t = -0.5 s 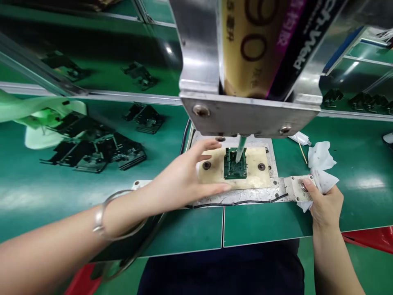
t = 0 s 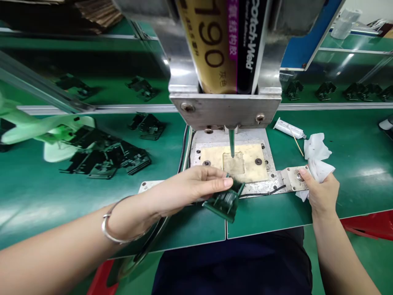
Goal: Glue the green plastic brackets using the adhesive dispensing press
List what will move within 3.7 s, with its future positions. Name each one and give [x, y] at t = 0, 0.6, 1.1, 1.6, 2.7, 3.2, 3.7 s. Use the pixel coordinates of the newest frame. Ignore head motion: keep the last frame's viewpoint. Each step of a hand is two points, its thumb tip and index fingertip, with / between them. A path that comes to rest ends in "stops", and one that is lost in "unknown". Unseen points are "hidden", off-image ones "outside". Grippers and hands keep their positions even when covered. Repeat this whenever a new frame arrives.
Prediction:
white wiping tissue: [318, 171] outside [262, 294] outside [319, 180] [313, 179] [316, 180]
green plastic bracket: [225, 199] [229, 280] [227, 280] [223, 226] hidden hidden hidden
left hand: [237, 185]/[223, 188] outside/[217, 257] outside/[209, 277] [224, 251]/[196, 245] unknown
right hand: [300, 167]/[306, 166] [259, 282]/[264, 285] [250, 285]/outside [258, 258]/[271, 284] [312, 172]/[305, 178] [304, 173]/[298, 175] [308, 172]/[304, 178]

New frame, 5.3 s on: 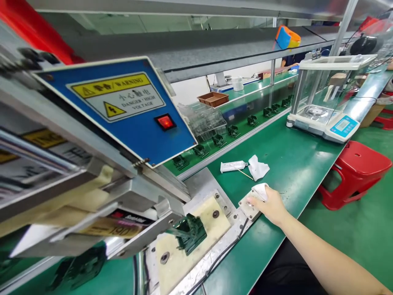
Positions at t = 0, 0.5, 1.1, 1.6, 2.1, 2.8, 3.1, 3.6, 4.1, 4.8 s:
white wiping tissue: [260, 192] [259, 192] [266, 194] [271, 192] [270, 191] [270, 192] [271, 191] [270, 190] [270, 192] [277, 190]
green plastic bracket: [190, 233] [190, 233] [190, 233] [190, 233] [190, 233] [190, 233] [190, 233] [190, 233] [192, 234] outside
right hand: [248, 198]/[253, 197] [250, 198]/[254, 196] [252, 198]/[258, 193] [257, 195]/[265, 188] [256, 196]/[263, 188] [255, 196]/[262, 189] [257, 195]/[264, 187] [256, 195]/[264, 187] [256, 197]/[263, 190] [263, 194]/[271, 189]

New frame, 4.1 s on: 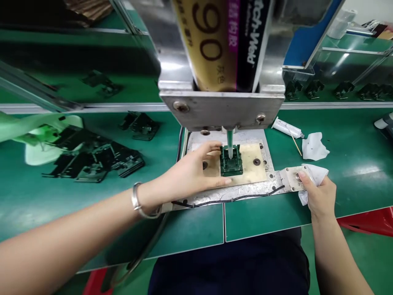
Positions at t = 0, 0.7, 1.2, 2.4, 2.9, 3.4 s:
white wiping tissue: [314, 176] [325, 180] outside hidden hidden [312, 180]
green plastic bracket: [231, 161] [214, 213] [233, 274] hidden hidden hidden
left hand: [230, 178]/[220, 146] [221, 205]/[218, 191] outside/[229, 257] unknown
right hand: [297, 171]/[302, 169] [309, 174]/[313, 174] outside unknown

